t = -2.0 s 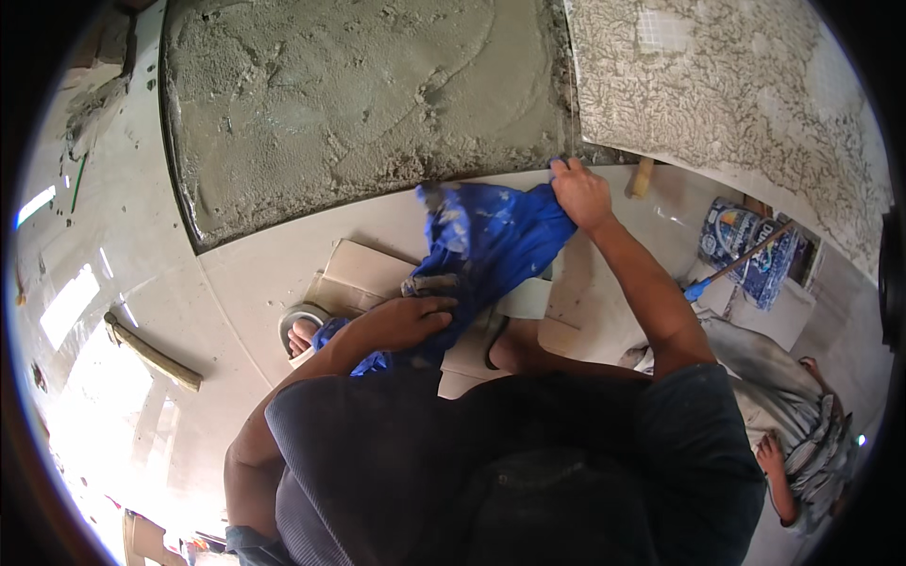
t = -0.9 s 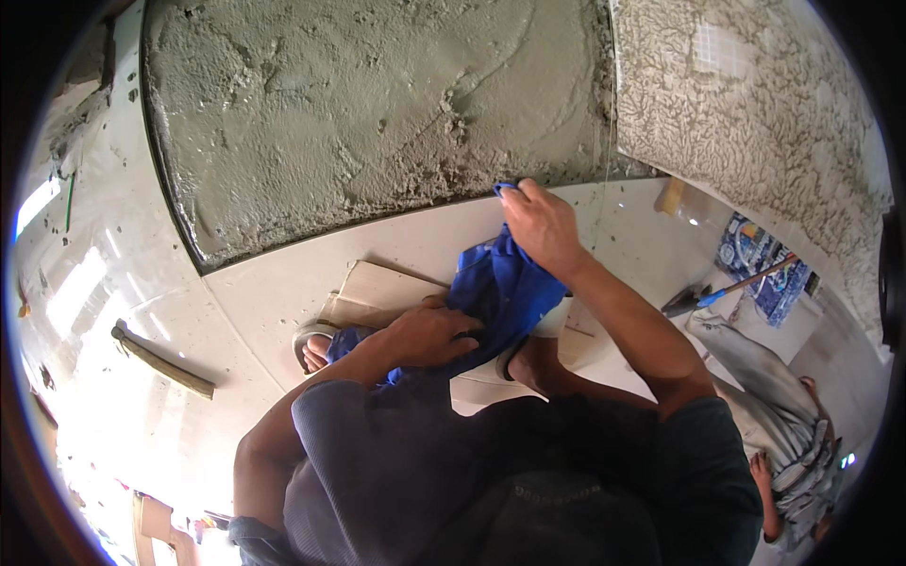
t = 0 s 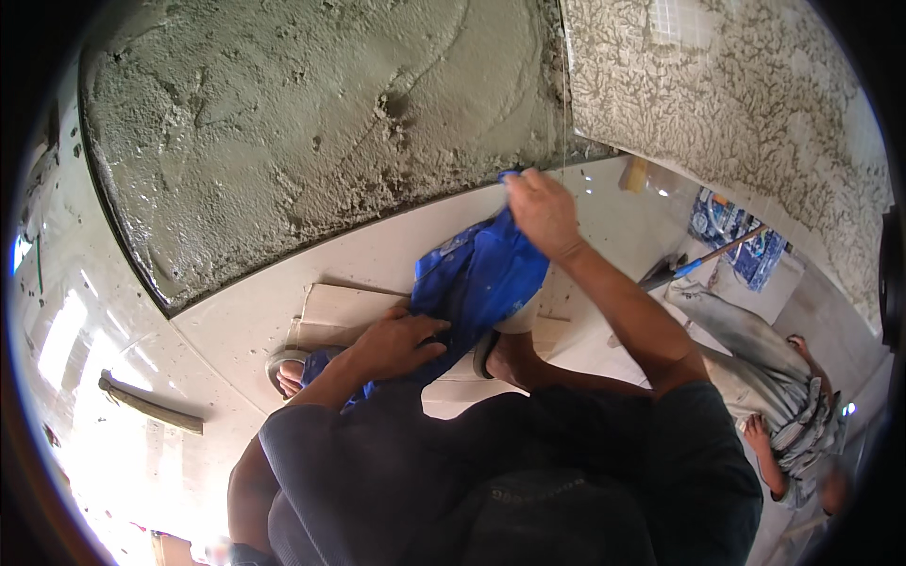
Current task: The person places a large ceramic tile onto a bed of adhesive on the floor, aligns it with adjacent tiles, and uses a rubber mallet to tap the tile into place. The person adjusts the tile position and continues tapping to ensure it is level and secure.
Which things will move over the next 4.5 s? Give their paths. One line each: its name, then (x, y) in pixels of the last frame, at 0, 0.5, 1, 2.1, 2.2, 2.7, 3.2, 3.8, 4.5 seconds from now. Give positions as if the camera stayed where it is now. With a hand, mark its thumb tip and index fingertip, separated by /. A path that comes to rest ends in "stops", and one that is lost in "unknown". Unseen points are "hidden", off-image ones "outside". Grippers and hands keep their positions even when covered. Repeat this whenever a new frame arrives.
blue cloth: (471, 286) (470, 285) (482, 279) (403, 321) (395, 320) (398, 329) stops
large beige ceramic tile: (729, 92) (729, 92) (729, 92) (729, 92) (729, 92) (793, 76) hidden outside (240, 42)
left hand: (439, 349)/(443, 327) (440, 347)/(445, 320) (440, 347)/(443, 319) (384, 352)/(374, 324) (367, 333)/(357, 305) unknown
right hand: (510, 192)/(507, 183) (513, 198)/(506, 185) (575, 197)/(574, 193) (605, 303)/(604, 272) (751, 260)/(745, 246) (823, 227)/(811, 196) (788, 265)/(797, 198) (558, 32)/(542, 48) (604, 44)/(565, 67)

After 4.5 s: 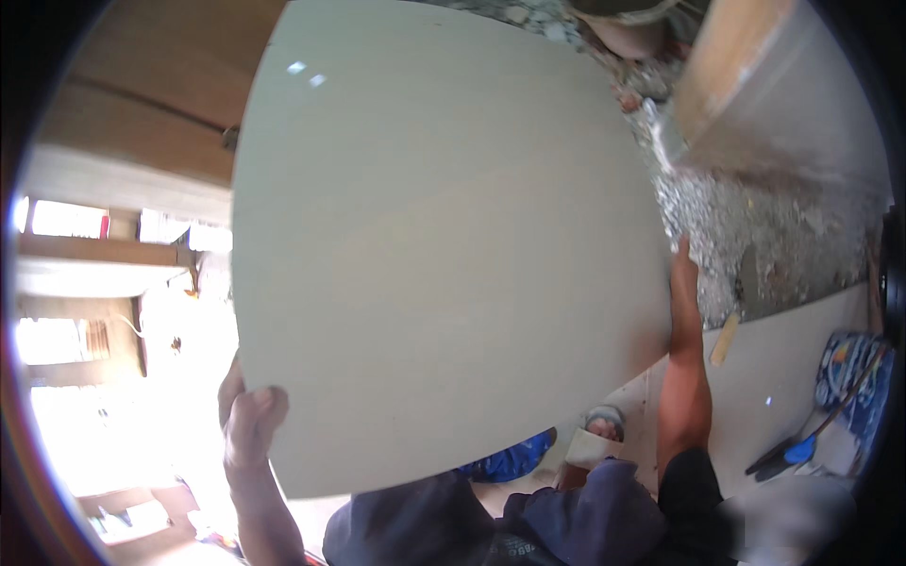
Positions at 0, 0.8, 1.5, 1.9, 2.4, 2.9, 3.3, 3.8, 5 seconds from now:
large beige ceramic tile: (446, 241) (453, 245) (453, 228) (454, 226) (507, 227) (504, 225) (449, 238) (452, 249) (476, 258)
left hand: (259, 376)/(271, 338) (357, 310)/(368, 339) (352, 289)/(363, 315) (349, 290)/(363, 317) (377, 389)/(401, 403) (369, 368)/(364, 369) (366, 365)/(363, 345) (365, 363)/(365, 345) (358, 286)/(345, 288)
right hand: (683, 233)/(670, 260) (711, 266)/(711, 289) (677, 215)/(691, 243) (671, 216)/(688, 237) (679, 205)/(692, 224) (672, 218)/(685, 234) (661, 232)/(674, 247) (651, 240)/(673, 253) (642, 243)/(674, 251)

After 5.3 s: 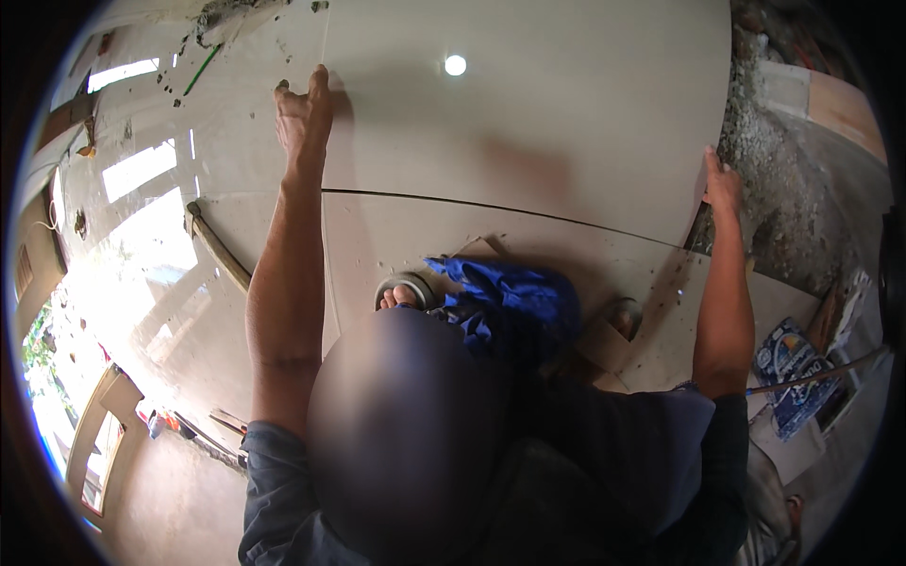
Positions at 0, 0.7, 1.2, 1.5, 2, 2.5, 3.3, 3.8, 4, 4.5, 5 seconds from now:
large beige ceramic tile: (531, 78) (538, 87) (528, 62) (537, 58) (557, 65) (549, 50) (533, 77) (534, 81) (530, 57) (515, 37) (515, 37)
left hand: (320, 69)/(280, 90) (338, 82)/(296, 84) (334, 21)/(288, 14) (344, 28)/(296, 17) (338, 32)/(296, 16) (342, 26)/(294, 13) (374, 21)/(321, 5) (418, 63)/(359, 44) (404, 63)/(349, 43) (448, 159)/(396, 126) (485, 121)/(433, 87)
right hand: (707, 144)/(722, 166) (706, 156)/(722, 174) outside outside outside outside (401, 7)/outside (446, 60)/(463, 12) (478, 170)/(487, 123) (716, 311)/(722, 310) (616, 178)/(644, 140)

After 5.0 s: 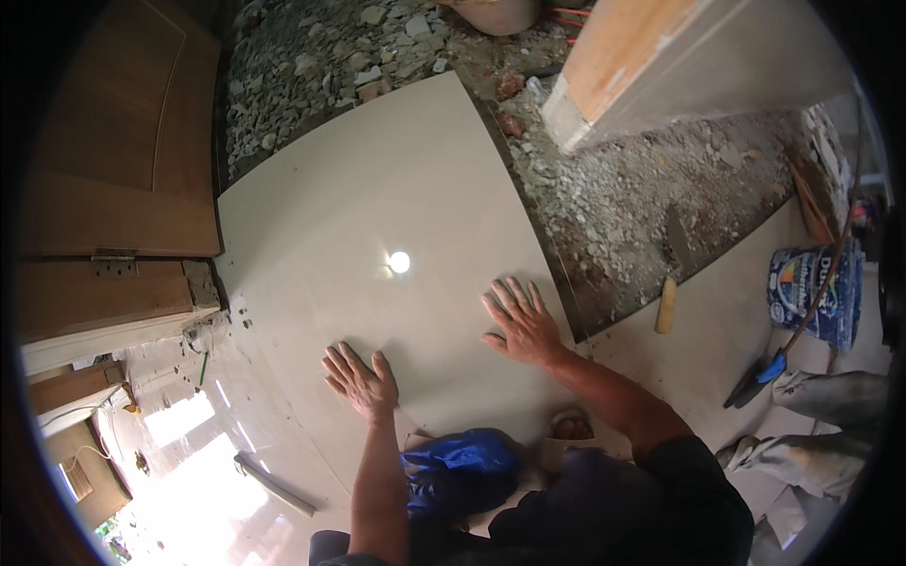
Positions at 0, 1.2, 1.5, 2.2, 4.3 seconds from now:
left hand: (379, 353)/(339, 346) (524, 493)/(522, 478) (299, 501)/(291, 475) unknown
right hand: (486, 335)/(486, 292) (510, 426)/(508, 400) (618, 397)/(629, 369) unknown

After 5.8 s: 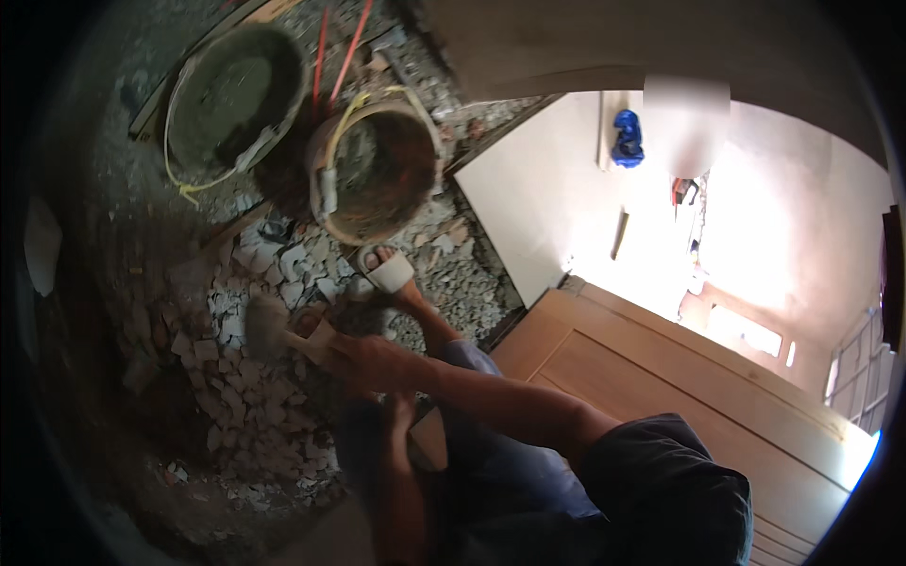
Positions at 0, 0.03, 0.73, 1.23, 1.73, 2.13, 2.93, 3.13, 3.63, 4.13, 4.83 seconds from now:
rubber mallet: (283, 333) (307, 342) (523, 298) (533, 262) (565, 231) (573, 222) (572, 210) (601, 204) (584, 168) (577, 143) (590, 174)
left hand: (417, 382)/(405, 372) (408, 383)/(397, 376) (430, 292)/(404, 279) (502, 199)/(509, 181) (545, 203)/(556, 182) (542, 204)/(553, 182) (545, 208)/(554, 178) (545, 188)/(553, 158) (546, 180)/(549, 148) (546, 180)/(549, 151) (551, 181)/(552, 155)
right hand: (331, 358)/(325, 341) (357, 367)/(344, 351) (518, 339)/(510, 345) (521, 294)/(517, 295) (549, 250)/(551, 253) (559, 236)/(559, 240) (561, 230)/(556, 236) (577, 223)/(573, 226) (569, 191)/(565, 197) (565, 172)/(561, 181) (576, 193)/(578, 200)

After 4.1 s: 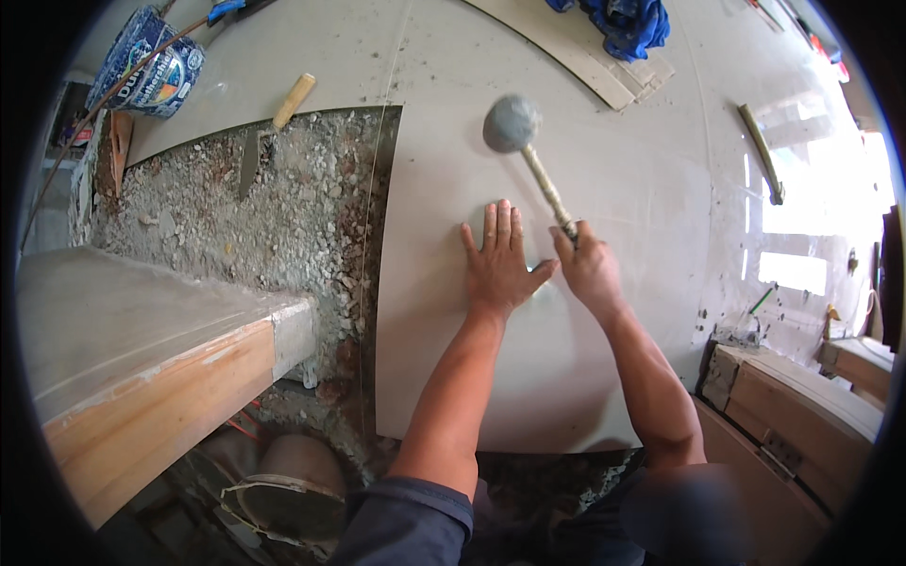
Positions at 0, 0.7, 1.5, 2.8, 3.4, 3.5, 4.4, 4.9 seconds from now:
rubber mallet: (527, 150) (615, 166) (660, 161) (642, 362) (608, 369) (567, 392) (620, 393) (592, 282)
right hand: (554, 238)/(570, 248) (617, 244)/(636, 247) (667, 258)/(681, 260) (650, 402)/(657, 409) (586, 446)/(599, 436) (577, 457)/(596, 444) (606, 445)/(608, 444) (627, 356)/(638, 353)

